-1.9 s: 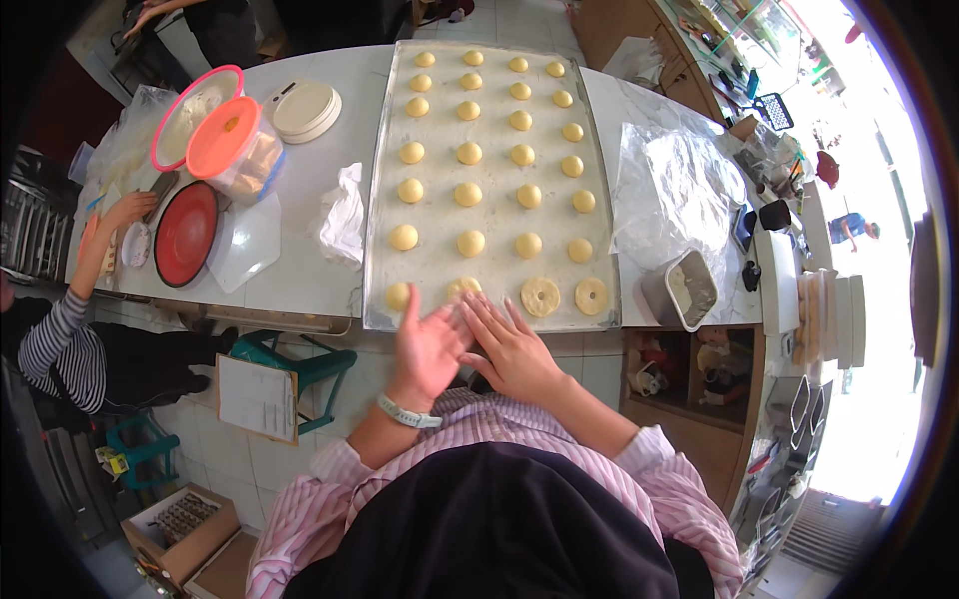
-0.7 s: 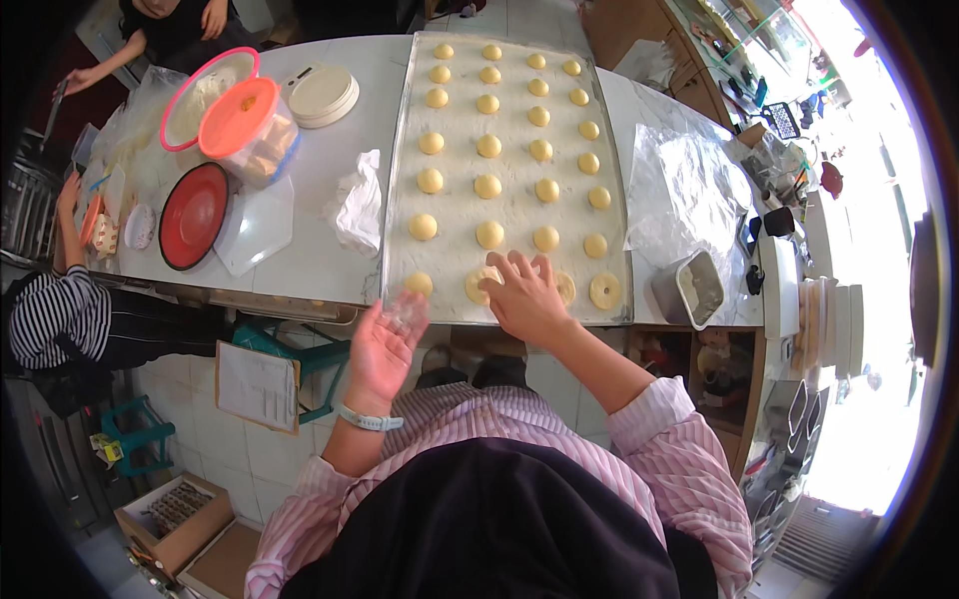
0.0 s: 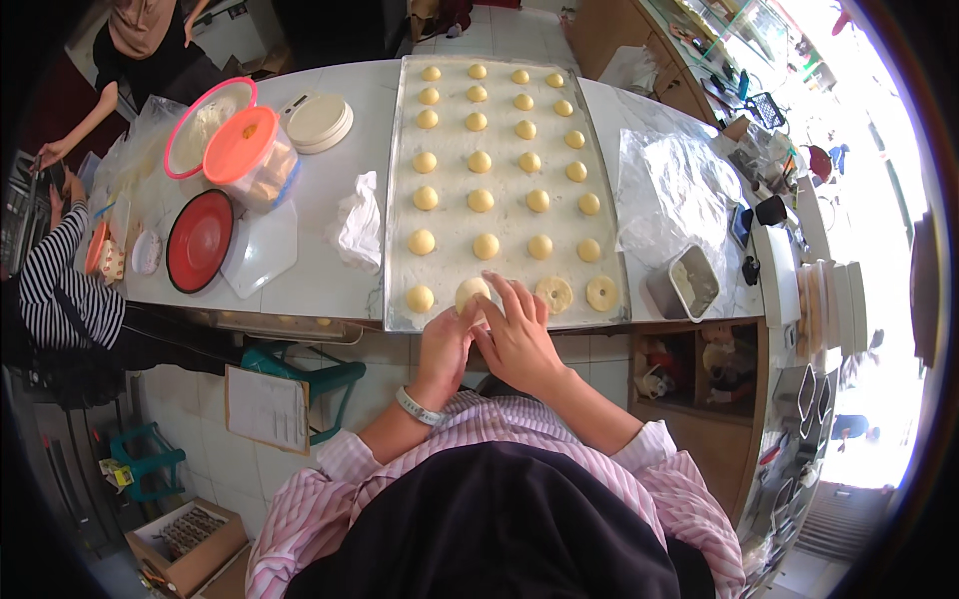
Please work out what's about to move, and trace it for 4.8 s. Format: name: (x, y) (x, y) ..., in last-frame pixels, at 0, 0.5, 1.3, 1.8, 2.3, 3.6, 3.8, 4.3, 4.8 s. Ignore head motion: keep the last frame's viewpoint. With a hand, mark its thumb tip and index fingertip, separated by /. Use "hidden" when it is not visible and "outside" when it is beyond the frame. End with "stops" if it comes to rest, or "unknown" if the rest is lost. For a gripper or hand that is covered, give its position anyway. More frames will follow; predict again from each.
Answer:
pale yellow dough piece: (472, 294) (484, 300) (500, 319) (530, 309) (538, 312) (489, 296) stops
left hand: (468, 301)/(480, 299) (478, 301)/(475, 284) (490, 299)/(495, 295) (516, 291)/(519, 290) (523, 292)/(525, 292) (443, 293)/(438, 285) (492, 318)/(486, 287) (470, 289)/(512, 291) (283, 379)/(323, 345)
right hand: (481, 333)/(485, 304) (498, 307)/(499, 285) (521, 313)/(515, 297) (549, 305)/(539, 292) (556, 305)/(545, 291) (544, 268)/(537, 248) (682, 267)/(678, 260) (585, 313)/(578, 282) (417, 348)/(407, 299)

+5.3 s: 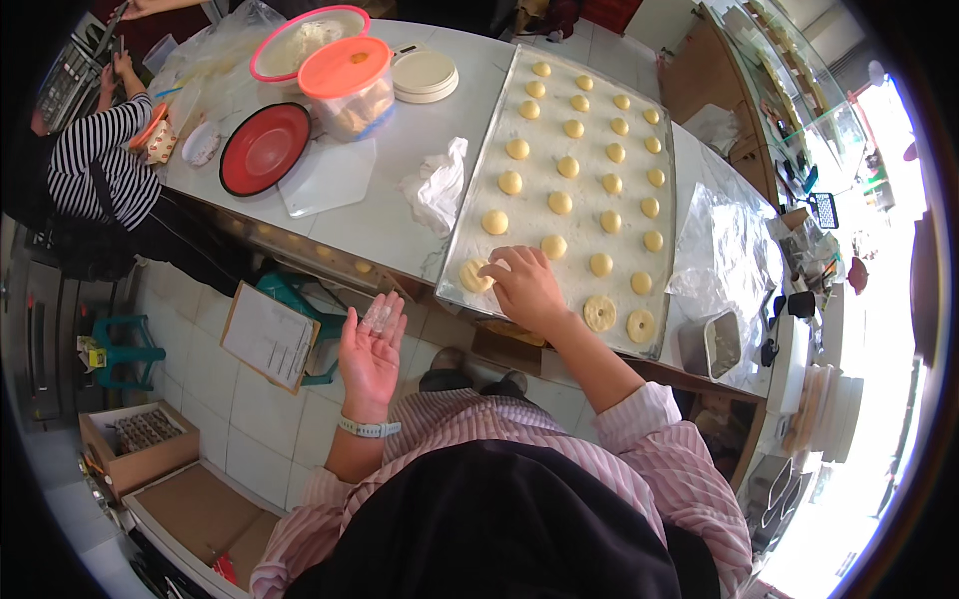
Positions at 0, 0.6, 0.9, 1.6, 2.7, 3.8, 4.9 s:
pale yellow dough piece: (475, 276) (484, 293) (510, 278) (554, 283) (562, 304) (527, 293) (487, 281)
left hand: (348, 310)/(382, 296) (469, 291)/(480, 293) (503, 280)/(511, 283) (542, 281)/(542, 271) (560, 284)/(559, 289) (518, 266)/(516, 272) (549, 301)/(545, 280)
right hand: (496, 285)/(485, 274) (486, 305)/(493, 277) (511, 312)/(520, 285) (563, 293)/(561, 274) (584, 302)/(580, 278) (532, 287)/(522, 272) (711, 347)/(714, 335)

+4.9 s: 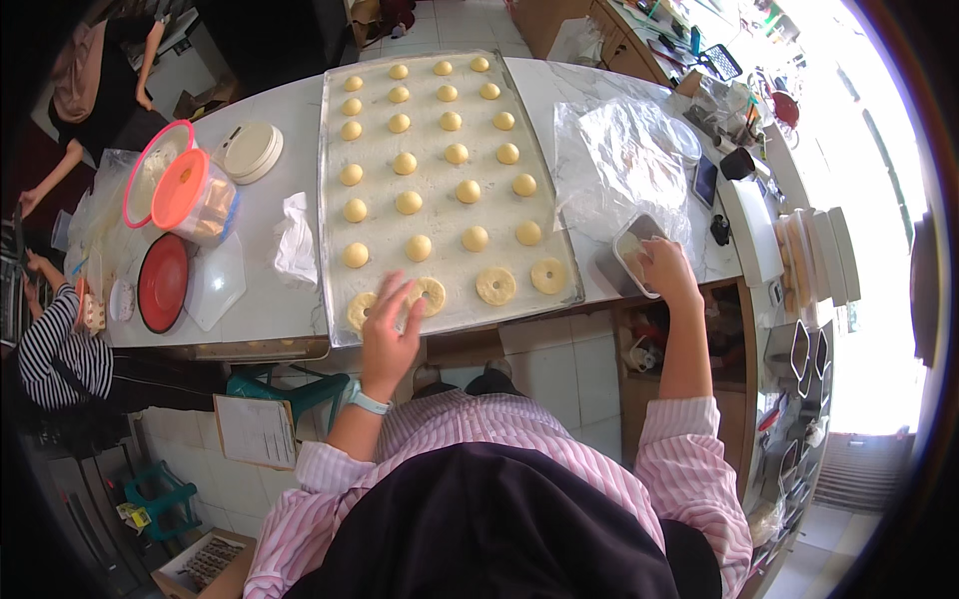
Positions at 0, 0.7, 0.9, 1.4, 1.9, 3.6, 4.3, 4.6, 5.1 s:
pale yellow dough piece: (527, 234) (527, 234) (527, 234) (527, 234) (527, 234) (504, 267) (516, 263) (514, 273) (520, 279)
left hand: (424, 304)/(416, 285) (404, 259)/(454, 258) (403, 266)/(445, 263) (419, 269)/(452, 264) (471, 250)/(525, 262) (493, 273)/(502, 274) (505, 273)/(500, 257) (502, 271)/(500, 256) (507, 273)/(509, 264)
right hand: (641, 257)/(639, 243) (506, 262)/(518, 228) (519, 254)/(524, 224) (636, 259)/(635, 257) (522, 296)/(529, 264) (503, 296)/(506, 271) (526, 271)/(523, 253) (522, 276)/(519, 256) (526, 278)/(521, 262)

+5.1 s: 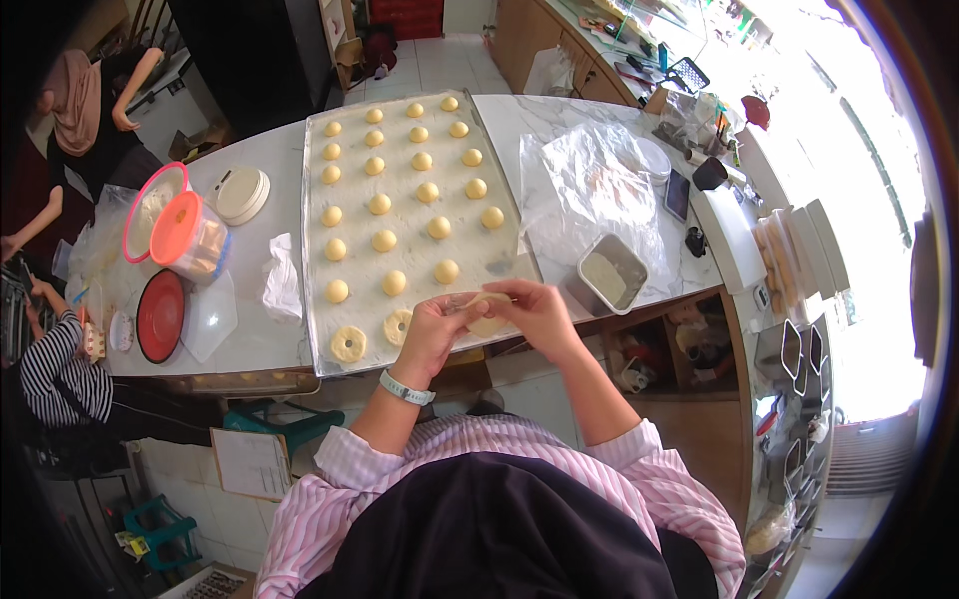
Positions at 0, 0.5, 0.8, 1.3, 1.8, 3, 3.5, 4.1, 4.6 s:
pale yellow dough piece: (487, 305) (489, 315) (490, 317) (494, 319) (496, 327) (498, 313) (499, 266) stops
left hand: (475, 301)/(478, 293) (478, 299)/(484, 298) (481, 298)/(486, 302) (482, 298)/(488, 301) (490, 309)/(494, 311) (491, 296)/(495, 301) (442, 288)/(446, 283) (426, 303)/(435, 300) (389, 270)/(447, 271)
right hand: (494, 305)/(490, 290) (501, 299)/(496, 289) (499, 304)/(493, 293) (505, 307)/(500, 288) (503, 320)/(491, 302) (503, 313)/(497, 289) (506, 263)/(502, 256) (604, 278)/(605, 279) (453, 307)/(452, 278)

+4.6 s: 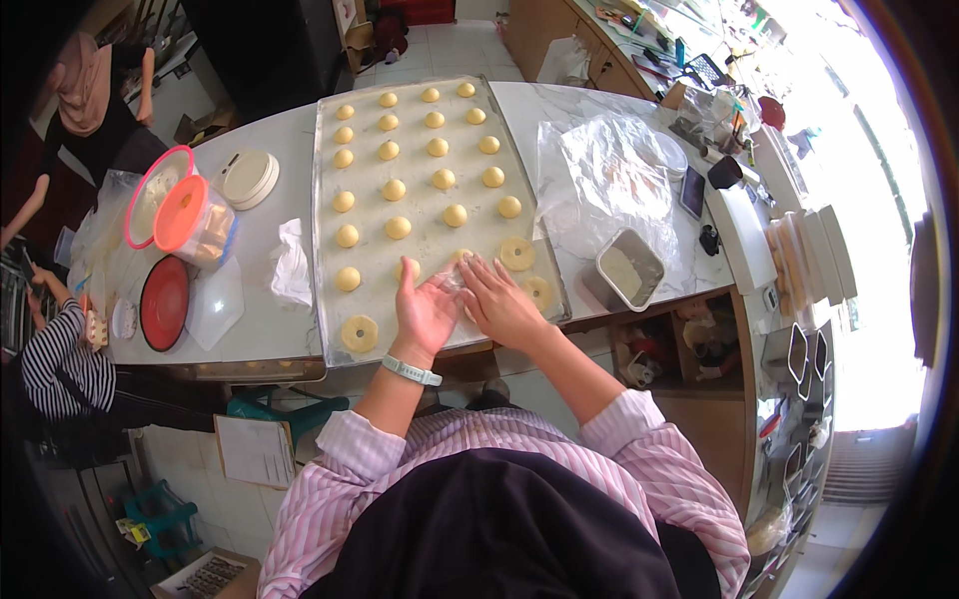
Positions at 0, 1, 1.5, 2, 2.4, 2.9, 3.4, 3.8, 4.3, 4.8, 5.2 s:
pale yellow dough piece: (462, 258) (462, 258) (461, 263) (453, 279) (467, 273) (493, 283) (497, 274) (496, 272) (496, 288) (500, 301) (506, 301)
left hand: (403, 258)/(462, 260) (375, 285)/(412, 279) (383, 292)/(413, 286) (449, 279)/(456, 282) (471, 276)/(477, 274) (483, 281)/(481, 269) (491, 282)/(487, 264) (492, 279)/(488, 259) (492, 274)/(490, 265) (490, 282)/(490, 278) (491, 283)/(493, 281)
right hand: (467, 297)/(467, 268) (463, 286)/(458, 251) (479, 270)/(469, 264) (461, 297)/(464, 273) (479, 287)/(482, 266) (501, 284)/(499, 263) (508, 279)/(504, 259) (510, 282)/(506, 258) (514, 283)/(509, 265) stops

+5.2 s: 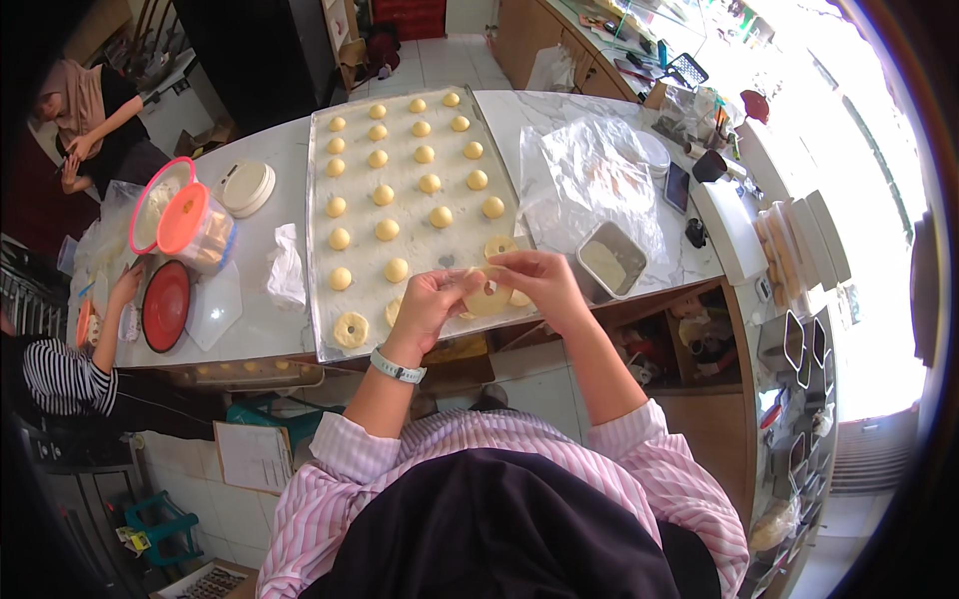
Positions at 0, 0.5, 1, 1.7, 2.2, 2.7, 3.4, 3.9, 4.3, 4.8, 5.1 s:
pale yellow dough piece: (487, 291) (478, 290) (475, 284) (487, 297) (485, 291) (477, 287) (453, 262) stops
left hand: (473, 275)/(477, 275) (467, 275)/(472, 275) (465, 267)/(471, 268) (492, 284)/(492, 287) (481, 277)/(484, 280) (471, 271)/(475, 276) (371, 260)/(378, 257) (422, 287)/(422, 276) (447, 277)/(459, 279) (277, 278)/(324, 269) (269, 301)/(300, 290)
right hand: (497, 278)/(491, 265) (493, 281)/(489, 267) (492, 281)/(486, 264) (492, 302)/(473, 280) (491, 288)/(474, 262) (485, 284)/(479, 259) (460, 266)/(457, 252) (622, 255)/(619, 249) (598, 269)/(599, 262) (390, 305)/(394, 262) (387, 318)/(391, 274)

